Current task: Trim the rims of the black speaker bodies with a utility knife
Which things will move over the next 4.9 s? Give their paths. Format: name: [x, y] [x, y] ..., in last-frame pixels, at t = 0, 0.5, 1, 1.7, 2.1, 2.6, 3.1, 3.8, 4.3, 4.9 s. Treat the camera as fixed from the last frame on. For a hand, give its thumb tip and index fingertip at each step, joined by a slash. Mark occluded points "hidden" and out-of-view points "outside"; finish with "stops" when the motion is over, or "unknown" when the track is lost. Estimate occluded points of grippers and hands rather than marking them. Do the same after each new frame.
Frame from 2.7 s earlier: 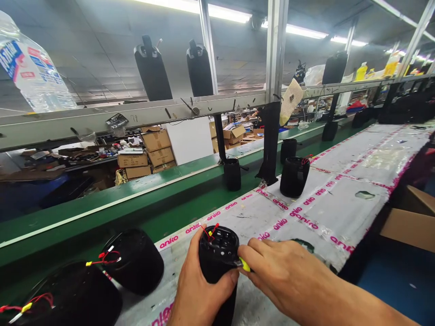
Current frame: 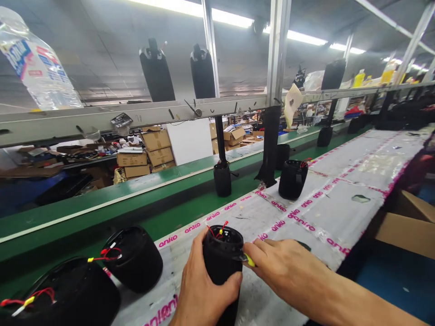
yellow and black utility knife: [249, 260] [256, 252] [246, 263] [247, 264] [249, 267] [246, 261] [255, 245] [244, 270] [247, 276] [247, 265]
black speaker body with wires: [223, 269] [219, 271] [221, 271] [220, 271] [221, 270] [221, 269] [218, 279] stops
left hand: [231, 270]/[210, 230] [233, 269]/[216, 231] [233, 272]/[215, 232] [231, 269]/[207, 234] [231, 269]/[206, 234] [231, 268]/[204, 233] [221, 270]/[221, 240] [232, 270]/[216, 234] [233, 272]/[215, 234] [229, 268]/[211, 234]
right hand: [264, 261]/[253, 265] [251, 256]/[252, 256] [252, 263]/[249, 270] [268, 266]/[253, 266] [266, 267]/[253, 266] [266, 266]/[255, 270] [249, 257]/[248, 257] [256, 271]/[253, 281] [263, 277]/[256, 281] [242, 269]/[248, 269]

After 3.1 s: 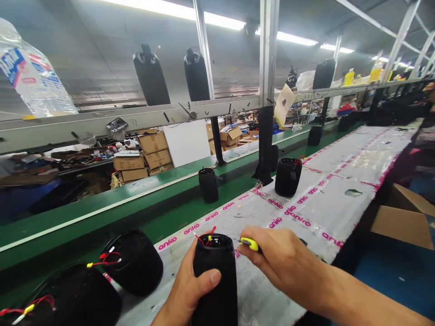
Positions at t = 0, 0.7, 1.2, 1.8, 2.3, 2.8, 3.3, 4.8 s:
yellow and black utility knife: [250, 244] [241, 269] [245, 275] [244, 264] [244, 270] [243, 273] [240, 275] [240, 266]
left hand: [218, 270]/[218, 241] [229, 269]/[214, 235] [230, 272]/[212, 236] [227, 268]/[208, 235] [227, 271]/[206, 235] [235, 272]/[216, 239] [230, 272]/[211, 239] [218, 266]/[210, 238]
right hand: [244, 256]/[244, 256] [253, 269]/[250, 279] [260, 275]/[253, 279] [239, 268]/[245, 268] [249, 268]/[248, 274] [263, 274]/[250, 278] [262, 279]/[251, 281] [241, 272]/[242, 273]

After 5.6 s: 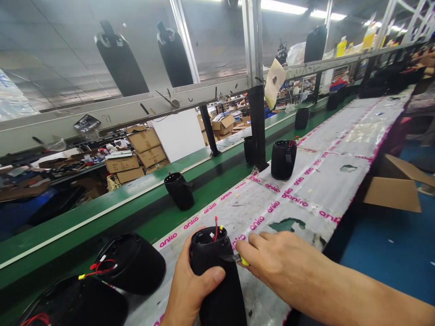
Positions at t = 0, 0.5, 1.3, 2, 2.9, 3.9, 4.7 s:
yellow and black utility knife: [243, 261] [243, 264] [234, 253] [231, 259] [244, 276] [238, 262] [246, 269]
black speaker body with wires: [217, 275] [217, 272] [213, 267] [211, 266] [213, 274] [215, 272] [215, 283]
left hand: [223, 264]/[207, 231] [229, 269]/[206, 232] [215, 263]/[210, 232] [218, 254]/[192, 227] [211, 246]/[195, 230] [219, 256]/[195, 231] [229, 272]/[211, 234]
right hand: [259, 259]/[249, 263] [263, 261]/[255, 267] [232, 257]/[234, 252] [233, 265]/[234, 265] [239, 269]/[235, 268] [244, 262]/[241, 261] [251, 267]/[249, 272]

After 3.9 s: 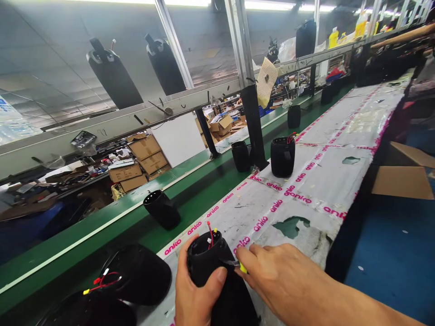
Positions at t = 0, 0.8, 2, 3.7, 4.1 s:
yellow and black utility knife: [242, 266] [250, 274] [243, 267] [237, 284] [238, 260]
black speaker body with wires: [219, 278] [221, 288] [222, 286] [210, 263] [210, 269]
left hand: [222, 262]/[198, 237] [233, 278]/[213, 239] [233, 277]/[213, 240] [187, 256]/[198, 242] [192, 256]/[203, 240]
right hand: [249, 265]/[245, 265] [255, 271]/[253, 276] [250, 272]/[249, 274] [227, 296]/[224, 264] [226, 270]/[218, 238]

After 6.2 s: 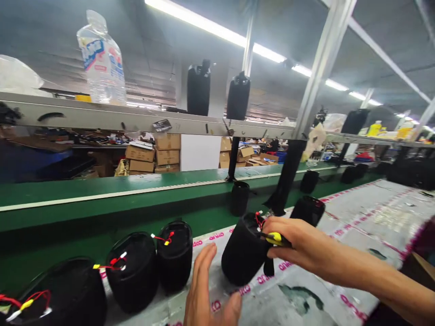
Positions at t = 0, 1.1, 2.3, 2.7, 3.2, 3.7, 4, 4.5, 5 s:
yellow and black utility knife: [277, 239] [284, 300] [282, 304] [287, 289] [310, 289] [300, 298] [276, 303] [270, 299] [286, 287]
black speaker body with wires: [246, 249] [254, 307] [252, 309] [258, 306] [267, 317] [247, 303] [242, 301] [242, 297] [241, 283]
left hand: [231, 288]/[214, 251] [266, 304]/[240, 254] [266, 305]/[244, 262] [272, 301]/[241, 259] [284, 321]/[268, 275] [265, 304]/[238, 263] [258, 298]/[229, 260] [253, 298]/[227, 261] [259, 297]/[224, 259]
right hand: [267, 249]/[268, 248] [287, 304]/[285, 307] [288, 316]/[291, 322] [274, 292]/[270, 281] [295, 289]/[286, 282] [289, 300]/[282, 287] [278, 307]/[275, 309] [296, 312]/[279, 308] [268, 294]/[262, 265]

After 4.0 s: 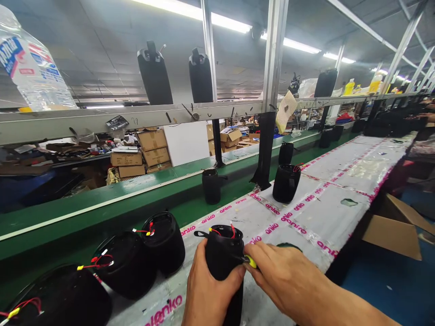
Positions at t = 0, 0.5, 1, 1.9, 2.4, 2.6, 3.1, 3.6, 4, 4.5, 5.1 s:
yellow and black utility knife: [251, 262] [248, 260] [255, 247] [210, 179] [224, 186] [257, 194] [271, 245] [267, 268] [261, 269] [259, 266] [270, 272]
black speaker body with wires: [225, 267] [225, 265] [222, 254] [194, 229] stops
black speaker body with wires: [211, 186] [211, 186] [211, 186] [211, 186] [209, 194] [231, 217] [236, 289] [239, 286] [241, 286] [244, 282] [246, 291]
right hand: [253, 265]/[250, 267] [270, 264]/[255, 265] [241, 256]/[236, 235] [203, 184]/[204, 181] [219, 191]/[221, 191] [243, 203]/[240, 192] [261, 264]/[249, 237] [260, 273]/[266, 276] [256, 273]/[263, 274] [270, 274]/[265, 276] [261, 275]/[268, 274]

